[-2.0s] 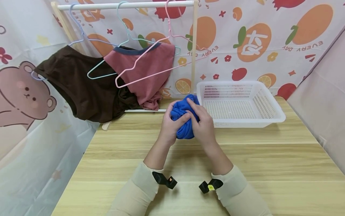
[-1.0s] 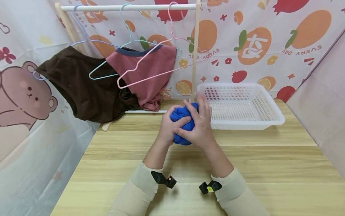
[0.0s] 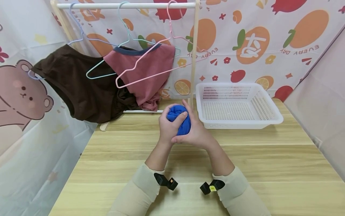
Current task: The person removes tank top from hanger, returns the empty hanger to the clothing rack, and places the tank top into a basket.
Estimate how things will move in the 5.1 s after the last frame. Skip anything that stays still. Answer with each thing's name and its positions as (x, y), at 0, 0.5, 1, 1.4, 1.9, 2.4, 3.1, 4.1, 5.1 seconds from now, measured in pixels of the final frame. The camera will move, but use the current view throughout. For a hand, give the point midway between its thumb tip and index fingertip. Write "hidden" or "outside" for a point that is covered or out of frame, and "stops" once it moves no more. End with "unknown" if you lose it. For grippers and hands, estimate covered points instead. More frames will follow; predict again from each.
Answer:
blue tank top: (179, 119) (181, 119) (185, 113) (200, 98) (214, 94) (209, 105) (208, 109) stops
left hand: (174, 109) (177, 109) (182, 107) (186, 109) (194, 118) (196, 123) unknown
right hand: (168, 119) (172, 117) (178, 110) (193, 93) (208, 86) (201, 98) (199, 101) (200, 106) (199, 104)

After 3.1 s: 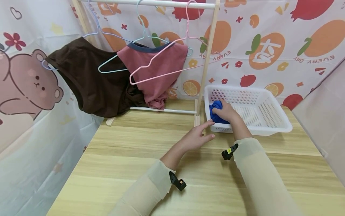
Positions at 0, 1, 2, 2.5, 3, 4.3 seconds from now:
right hand: (208, 103) (208, 108) (207, 106) (199, 83) (196, 77) (194, 80)

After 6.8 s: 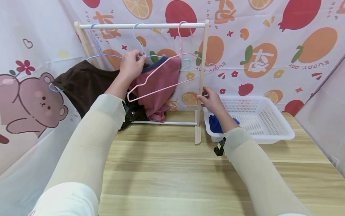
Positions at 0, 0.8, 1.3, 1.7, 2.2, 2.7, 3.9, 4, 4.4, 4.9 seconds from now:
pink tank top with navy trim: (157, 86) (156, 85) (160, 103) (162, 104) (158, 106) (160, 108) (168, 109) (170, 109) stops
mint green hanger: (144, 56) (135, 60) (143, 90) (141, 100) (137, 109) (140, 115) (163, 117) (165, 118) (173, 123) (176, 121)
left hand: (136, 56) (128, 61) (135, 92) (134, 103) (129, 113) (131, 116) (155, 118) (158, 119) (168, 124) (168, 126)
right hand: (189, 92) (190, 91) (191, 89) (197, 90) (197, 106) (196, 110) (199, 112) (198, 113) (189, 119) (188, 123)

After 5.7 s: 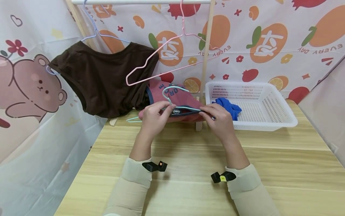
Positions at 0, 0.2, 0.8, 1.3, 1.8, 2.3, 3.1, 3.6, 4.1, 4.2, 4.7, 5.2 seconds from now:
mint green hanger: (174, 106) (172, 106) (166, 103) (161, 99) (161, 101) (160, 100) (160, 100) (160, 102) (160, 102) (160, 102) (159, 101) (157, 100)
left hand: (165, 107) (163, 106) (158, 103) (153, 99) (152, 100) (151, 100) (151, 100) (151, 103) (152, 103) (152, 103) (150, 102) (148, 99)
right hand: (191, 111) (192, 111) (197, 110) (202, 105) (205, 106) (207, 104) (210, 102) (213, 103) (216, 101) stops

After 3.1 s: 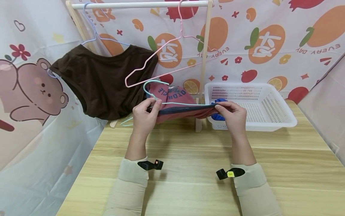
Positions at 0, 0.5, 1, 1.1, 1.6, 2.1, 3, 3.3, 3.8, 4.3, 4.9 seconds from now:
right hand: (209, 103) (212, 104) (215, 102) (216, 101) (217, 101) (215, 102) (211, 102) (211, 102) (211, 102) (209, 103) (198, 109)

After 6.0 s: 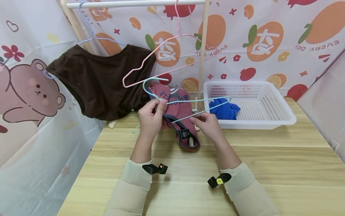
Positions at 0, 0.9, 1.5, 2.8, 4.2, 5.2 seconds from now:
pink tank top with navy trim: (177, 114) (172, 108) (173, 107) (171, 108) (171, 111) (172, 111)
mint green hanger: (165, 103) (165, 101) (168, 102) (159, 98) (96, 89) (87, 78)
left hand: (156, 103) (156, 105) (160, 105) (149, 98) (84, 90) (75, 78)
right hand: (182, 119) (158, 121) (156, 123) (164, 125) (171, 129) (172, 129)

